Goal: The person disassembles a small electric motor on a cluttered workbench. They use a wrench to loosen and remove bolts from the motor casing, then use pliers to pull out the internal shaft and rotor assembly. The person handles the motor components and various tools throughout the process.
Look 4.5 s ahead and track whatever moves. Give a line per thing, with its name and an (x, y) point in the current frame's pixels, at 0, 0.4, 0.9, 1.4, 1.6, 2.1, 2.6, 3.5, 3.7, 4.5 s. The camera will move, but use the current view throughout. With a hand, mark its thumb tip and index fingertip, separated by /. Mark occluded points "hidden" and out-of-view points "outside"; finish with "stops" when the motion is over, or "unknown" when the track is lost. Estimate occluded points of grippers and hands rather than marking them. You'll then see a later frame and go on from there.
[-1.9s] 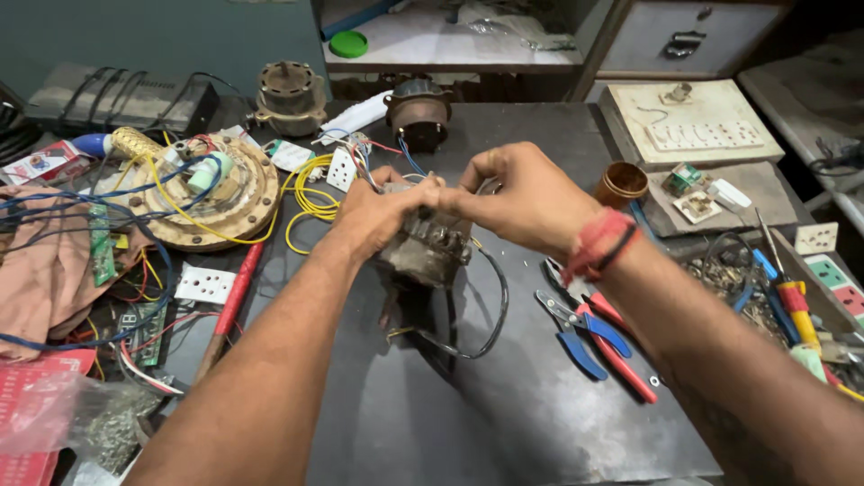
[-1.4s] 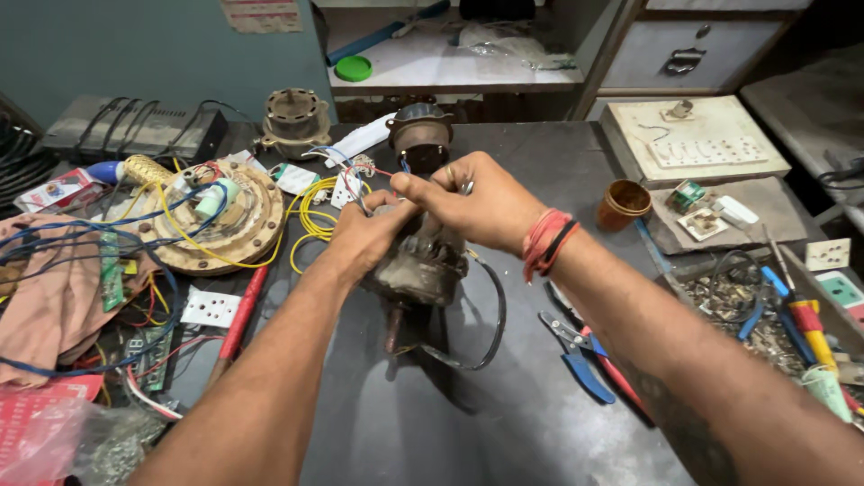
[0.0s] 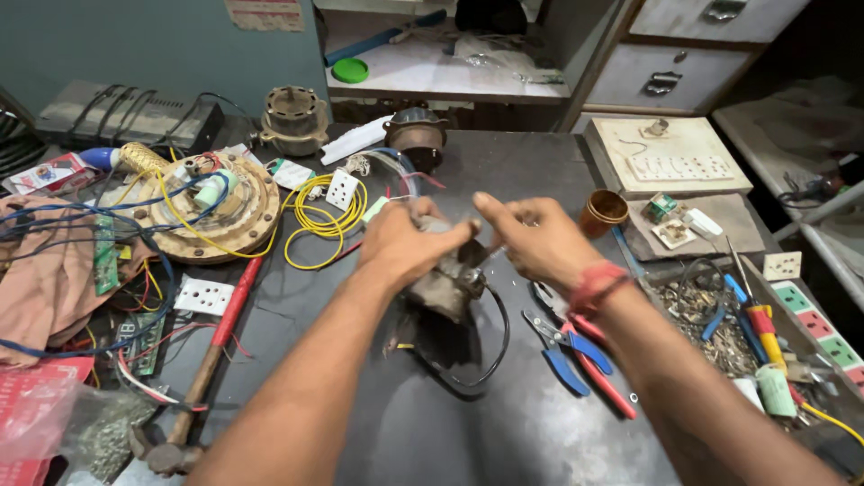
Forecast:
grey metal electric motor with wires: (443, 277) (466, 294) (446, 300) (445, 297) (447, 297) (442, 295) (443, 291) (447, 298) (441, 292) (439, 288)
small silver wrench: (497, 248) (514, 336) (482, 338) (466, 352) (462, 348) (455, 341) (460, 338) (477, 329) (467, 322) (499, 341)
left hand: (472, 233)/(434, 235) (516, 292)/(489, 246) (495, 296)/(464, 253) (490, 277)/(444, 247) (493, 273)/(452, 251) (488, 275)/(452, 251) (494, 282)/(462, 237) (493, 283)/(457, 247) (488, 278)/(452, 252) (488, 270)/(454, 253)
right hand: (481, 205)/(496, 249) (531, 333)/(528, 358) (502, 337)/(506, 358) (472, 376)/(457, 376) (462, 367)/(447, 368) (445, 351)/(428, 355) (455, 341)/(434, 348) (483, 339)/(499, 366) (478, 322)/(504, 351) (526, 365)/(511, 371)

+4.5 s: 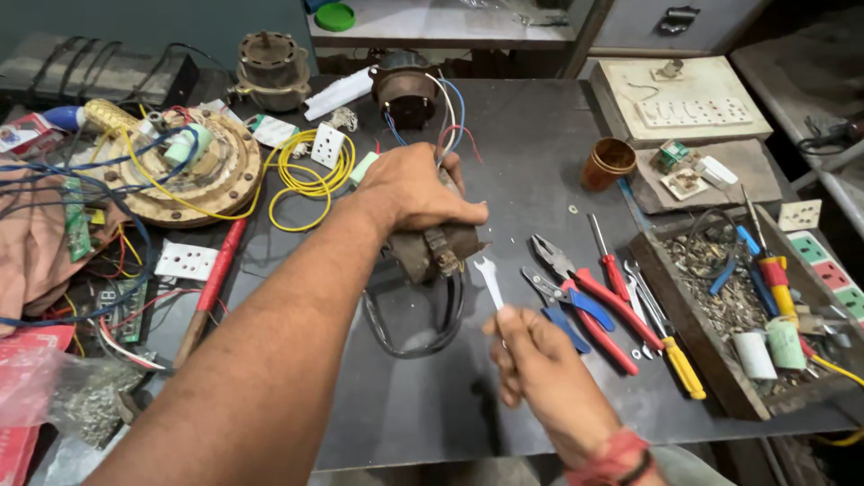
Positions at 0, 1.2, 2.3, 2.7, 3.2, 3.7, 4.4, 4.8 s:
grey metal electric motor with wires: (429, 236) (423, 243) (426, 246) (430, 242) (430, 245) (448, 250) (435, 255) (442, 251)
small silver wrench: (493, 289) (497, 240) (485, 218) (468, 167) (468, 187) (502, 247) hidden hidden
left hand: (481, 215)/(445, 199) (490, 160)/(458, 178) (455, 155)/(441, 182) (455, 158)/(438, 181) (456, 159)/(440, 179) (486, 188)/(469, 195) (467, 196)/(453, 196) (484, 207)/(462, 201)
right hand: (520, 312)/(505, 319) (492, 272)/(479, 265) (484, 189)/(489, 179) (447, 158)/(472, 179) (450, 187)/(473, 205) (494, 233)/(507, 260) (480, 260)/(485, 271) (488, 252)/(496, 251)

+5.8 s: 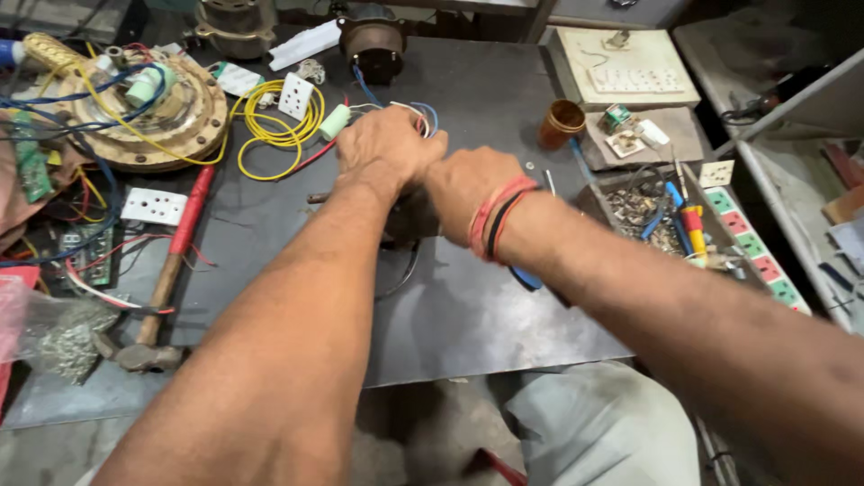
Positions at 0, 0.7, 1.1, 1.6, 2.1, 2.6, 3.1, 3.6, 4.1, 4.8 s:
grey metal electric motor with wires: (408, 203) (408, 193) (401, 195) (403, 196) (404, 194) (396, 189) (393, 192) (392, 198) (398, 222) (391, 207)
left hand: (439, 140)/(422, 139) (447, 140)/(429, 141) (437, 131)/(418, 137) (413, 133)/(411, 132) (412, 131)/(406, 127) (424, 128)/(413, 121) (425, 132)/(417, 129) (432, 134)/(417, 129) (435, 158)/(415, 152) (427, 144)/(403, 139)
right hand: (455, 205)/(455, 198) (442, 202)/(461, 213) (442, 105)/(443, 87) (411, 89)/(411, 64) (420, 71)/(419, 56) (457, 95)/(438, 152) (433, 156)/(423, 192) (456, 172)/(425, 189) (445, 223)/(439, 234) (436, 216)/(431, 230)

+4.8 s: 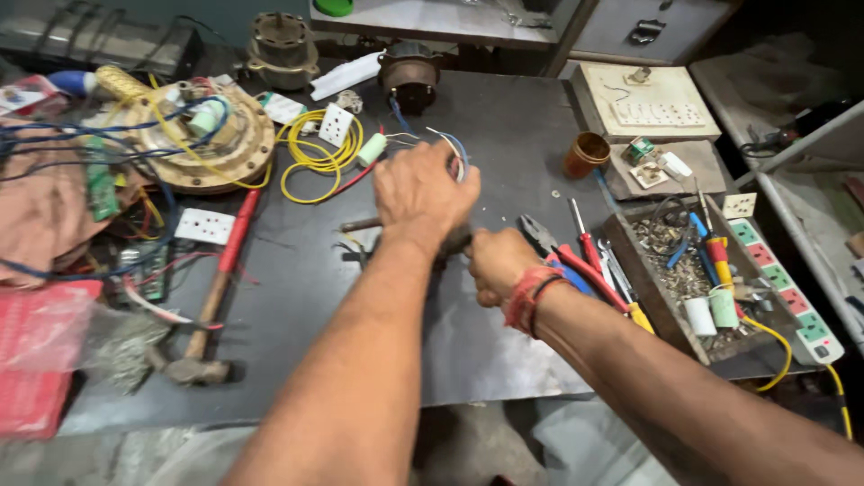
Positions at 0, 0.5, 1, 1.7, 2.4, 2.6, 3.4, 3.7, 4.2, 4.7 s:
grey metal electric motor with wires: (435, 229) (438, 203) (434, 195) (433, 188) (440, 177) (439, 178) (436, 168) (430, 163) stops
small silver wrench: hidden hidden hidden (483, 237) (484, 211) (485, 211) (493, 209) (487, 206) stops
long thin metal bolt: hidden hidden hidden hidden hidden hidden hidden (388, 181) (280, 178) (306, 200)
left hand: (472, 171)/(447, 166) (475, 146)/(455, 146) (470, 138)/(453, 142) (470, 129)/(452, 133) (473, 121)/(462, 120) (471, 113)/(454, 130) (428, 87)/(436, 120) (367, 193)/(372, 189) (227, 191)/(234, 191) (410, 188)/(363, 116)
right hand: (475, 238)/(471, 252) (474, 215)/(462, 237) (478, 211)/(468, 231) (486, 251)/(485, 257) (492, 219)/(483, 221) (491, 216)/(482, 217) (465, 210)/(471, 201) stops

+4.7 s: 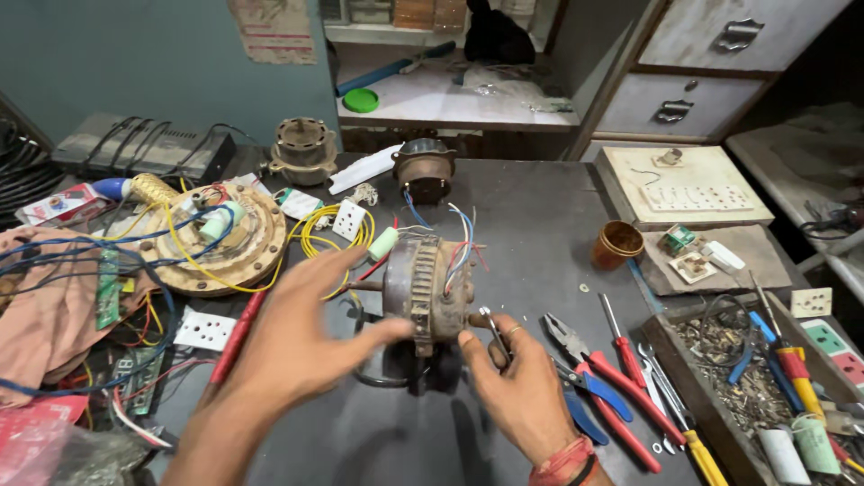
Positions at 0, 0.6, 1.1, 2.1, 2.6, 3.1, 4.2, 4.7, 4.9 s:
grey metal electric motor with wires: (427, 289) (430, 305) (412, 315) (430, 328) (428, 322) (429, 331) stops
small silver wrench: (495, 332) (508, 331) (480, 345) (498, 364) (493, 364) (499, 333) (458, 285) stops
long thin metal bolt: (281, 352) (299, 446) stops
left hand: (399, 329)/(355, 249) (422, 318)/(416, 289) (405, 339)/(393, 343) (434, 403)/(404, 271) (449, 390)/(395, 261) stops
right hand: (464, 338)/(475, 331) (484, 317)/(481, 320) (437, 346)/(456, 308) (452, 361)/(476, 323) (454, 355)/(459, 334) (490, 336)/(491, 314) (458, 280)/(476, 263) (460, 275)/(498, 257) (452, 269)/(483, 260)

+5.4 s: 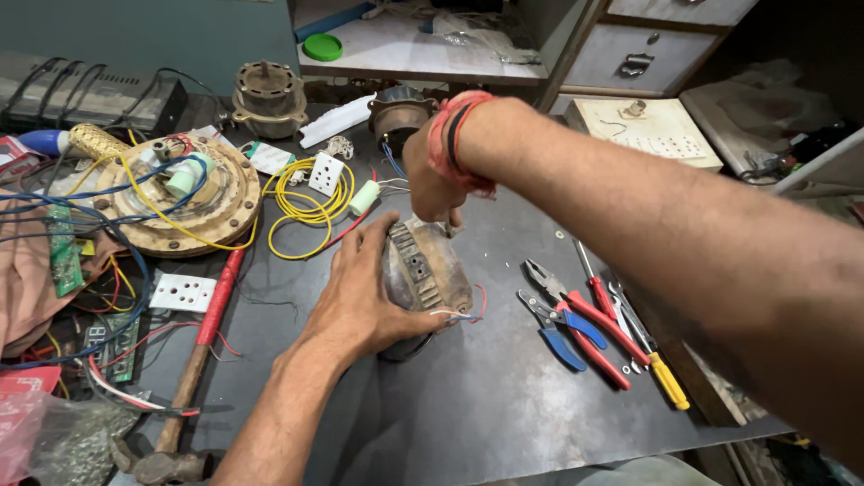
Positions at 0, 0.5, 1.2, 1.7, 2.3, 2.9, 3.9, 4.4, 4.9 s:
small silver wrench: (450, 227) hidden hidden (468, 242) (470, 260) (469, 232) (467, 171) (501, 206) (506, 271)
left hand: (445, 324)/(391, 207) (439, 324)/(400, 208) (457, 313)/(415, 203) (442, 304)/(402, 196) (441, 315)/(410, 204) (442, 316)/(421, 207) (442, 317)/(415, 206) (443, 308)/(400, 192) (421, 328)/(327, 212)
right hand: (451, 210)/(474, 206) (449, 220)/(483, 236) (478, 230)/(503, 256) (480, 259)/(482, 263) (477, 282)/(475, 284) (473, 236)/(458, 221) (441, 185)/(428, 168) (501, 163)/(476, 187) (478, 260)/(468, 258)

